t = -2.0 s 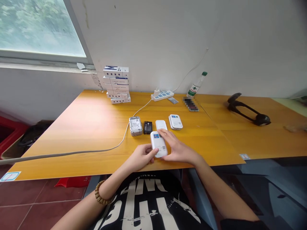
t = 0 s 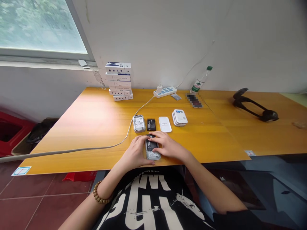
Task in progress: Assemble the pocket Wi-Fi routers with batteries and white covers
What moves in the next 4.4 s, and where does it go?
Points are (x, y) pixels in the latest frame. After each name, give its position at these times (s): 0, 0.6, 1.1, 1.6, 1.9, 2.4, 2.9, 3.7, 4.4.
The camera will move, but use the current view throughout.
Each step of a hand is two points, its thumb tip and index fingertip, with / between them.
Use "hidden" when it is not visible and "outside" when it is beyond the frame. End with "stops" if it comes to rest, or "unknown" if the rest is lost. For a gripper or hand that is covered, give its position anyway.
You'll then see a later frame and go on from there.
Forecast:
pocket router body: (153, 151) (153, 149) (153, 149) (153, 149) (152, 149) (157, 153) (151, 152) (155, 146) (155, 144)
white router cover: (165, 124) (165, 124) (163, 124) (153, 146) (152, 148) (158, 153) (151, 151) (156, 146) (156, 144)
left hand: (153, 163)/(150, 138) (154, 160)/(153, 139) (153, 163)/(152, 134) (153, 162)/(149, 131) (155, 161)/(152, 134) (159, 165)/(156, 135) (150, 139)/(145, 147) (156, 151)/(155, 149) (156, 147)/(156, 145)
right hand: (154, 150)/(146, 141) (159, 147)/(152, 138) (163, 131)/(155, 115) (156, 160)/(152, 139) (155, 162)/(151, 142) (156, 137)/(155, 143) (151, 139)/(153, 145) (158, 134)/(156, 143) (153, 159)/(151, 129)

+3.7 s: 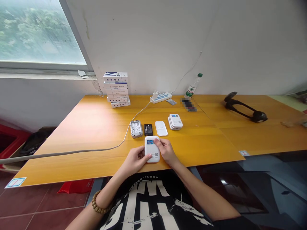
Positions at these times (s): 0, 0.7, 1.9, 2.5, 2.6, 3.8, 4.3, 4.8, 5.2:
white router cover: (152, 149) (152, 147) hidden (176, 119) stops
pocket router body: (136, 128) (136, 128) (139, 135) (146, 155) (147, 155) (150, 153) stops
black battery: (148, 130) (148, 130) (148, 130) (151, 135) (148, 145) (149, 150) (147, 154) hidden hidden
white router cover: (161, 128) (161, 128) (161, 128) (161, 128) (161, 128) (160, 130) (148, 144) (149, 152) (149, 153)
left hand: (153, 155)/(152, 154) (153, 150)/(153, 149) (141, 148)/(143, 127) (148, 170)/(145, 141) (147, 168)/(144, 140) (150, 166)/(149, 143) (150, 166)/(145, 137) (151, 165)/(148, 140) (150, 165)/(149, 142)
right hand: (154, 138)/(153, 147) (150, 163)/(147, 134) (162, 124)/(159, 113) (151, 144)/(145, 131) (150, 154)/(144, 141) (163, 137)/(152, 123) (153, 156)/(148, 136) (153, 166)/(147, 147) (150, 161)/(148, 144)

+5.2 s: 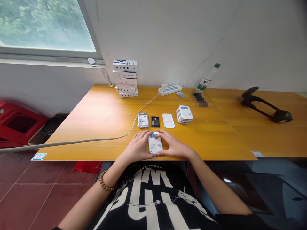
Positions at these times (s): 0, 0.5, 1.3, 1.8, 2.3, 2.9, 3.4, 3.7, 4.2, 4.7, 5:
pocket router body: (155, 144) (159, 141) (158, 144) (155, 133) (188, 110) hidden hidden hidden hidden hidden hidden
white router cover: (155, 143) (159, 140) (159, 143) (155, 132) (187, 108) stops
pocket router body: (143, 120) (143, 120) (143, 120) (143, 120) (143, 121) (144, 122) (146, 128) (150, 130) stops
black battery: (155, 121) (155, 121) (155, 121) (155, 121) (155, 121) (155, 121) (155, 121) (151, 125) (150, 128) stops
white router cover: (168, 121) (168, 121) (168, 121) (168, 121) (168, 121) (168, 121) (168, 121) (168, 121) (168, 121) (166, 122) (157, 116)
left hand: (155, 155)/(155, 133) (159, 152)/(156, 137) (160, 152)/(159, 146) (160, 136)/(158, 133) (148, 129)/(147, 114) (145, 131)/(146, 114) (146, 140)/(147, 118) (149, 141)/(148, 117) (151, 141)/(151, 121) (151, 142)/(152, 123) (151, 142)/(150, 118)
right hand: (156, 152)/(154, 135) (163, 136)/(160, 136) (156, 134)/(157, 136) (155, 148)/(155, 120) (188, 117)/(182, 100) (186, 117)/(182, 98) (157, 127)/(152, 120) (153, 131)/(148, 122) (152, 137)/(147, 130) (169, 132)/(160, 116) (158, 128)/(153, 111)

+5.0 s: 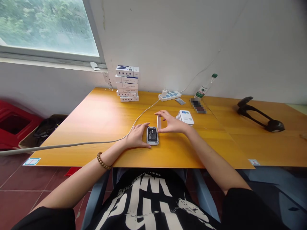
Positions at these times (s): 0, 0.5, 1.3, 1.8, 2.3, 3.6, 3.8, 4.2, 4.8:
pocket router body: (153, 136) (152, 137) (155, 127) (151, 121) (156, 121) hidden hidden hidden hidden
white router cover: (159, 123) (153, 135) (156, 124) (151, 118) (158, 117) (186, 115) (181, 114) (154, 113) (157, 115)
stack of white pocket routers: (185, 119) (185, 119) (185, 119) (185, 119) (185, 119) (185, 119) (179, 118) (153, 118) (156, 121)
left hand: (150, 148)/(150, 123) (151, 148)/(151, 124) (154, 119)/(151, 121) (149, 115)/(147, 120) (156, 126)/(151, 134) (153, 123)/(152, 130) (152, 119)/(151, 127) (141, 103)/(148, 109) (143, 106)/(153, 110)
right hand: (158, 133)/(153, 117) (156, 147)/(153, 133) (155, 118)/(156, 121) (150, 128)/(150, 128) (152, 133)/(152, 110) (188, 108)/(181, 115) (179, 109)/(176, 114) (148, 115)/(150, 118) (164, 108)/(157, 113)

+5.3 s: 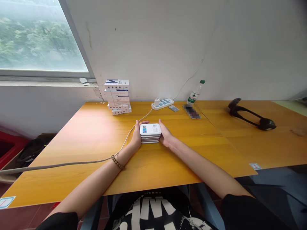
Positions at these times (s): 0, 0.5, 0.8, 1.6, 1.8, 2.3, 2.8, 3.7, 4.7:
left hand: (138, 118)/(149, 123) (138, 118)/(148, 122) (138, 117)/(149, 122) (138, 117)/(149, 123) (138, 117)/(149, 123) (136, 117)/(147, 122) (138, 118)/(151, 123) (141, 118)/(150, 123) (145, 145)/(148, 126)
right hand: (159, 120)/(150, 125) (159, 119)/(150, 123) (159, 118)/(149, 123) (159, 118)/(148, 123) (159, 118)/(149, 123) (162, 116)/(152, 123) (162, 116)/(152, 125) (161, 116)/(153, 125) (152, 134)/(149, 124)

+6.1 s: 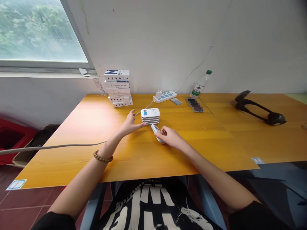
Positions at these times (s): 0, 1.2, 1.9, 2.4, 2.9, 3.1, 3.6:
pocket router body: (157, 134) (151, 141) (145, 145) (147, 148) (146, 148) (147, 149) (142, 145)
black battery: hidden hidden (146, 143) (146, 147) (146, 147) (147, 147) (157, 138)
white router cover: (158, 133) (148, 136) (157, 141) (167, 142) (167, 144) stops
left hand: (146, 125)/(138, 110) (156, 151)/(152, 128) (146, 156)/(145, 132) (144, 161)/(147, 134) (146, 160)/(146, 135) (146, 161)/(146, 136) (141, 156)/(144, 134)
right hand: (154, 133)/(162, 136) (154, 150)/(146, 129) (162, 141)/(159, 138) (166, 137)/(167, 136) (146, 140)/(145, 140) (145, 143)/(147, 139) (157, 134)/(156, 132)

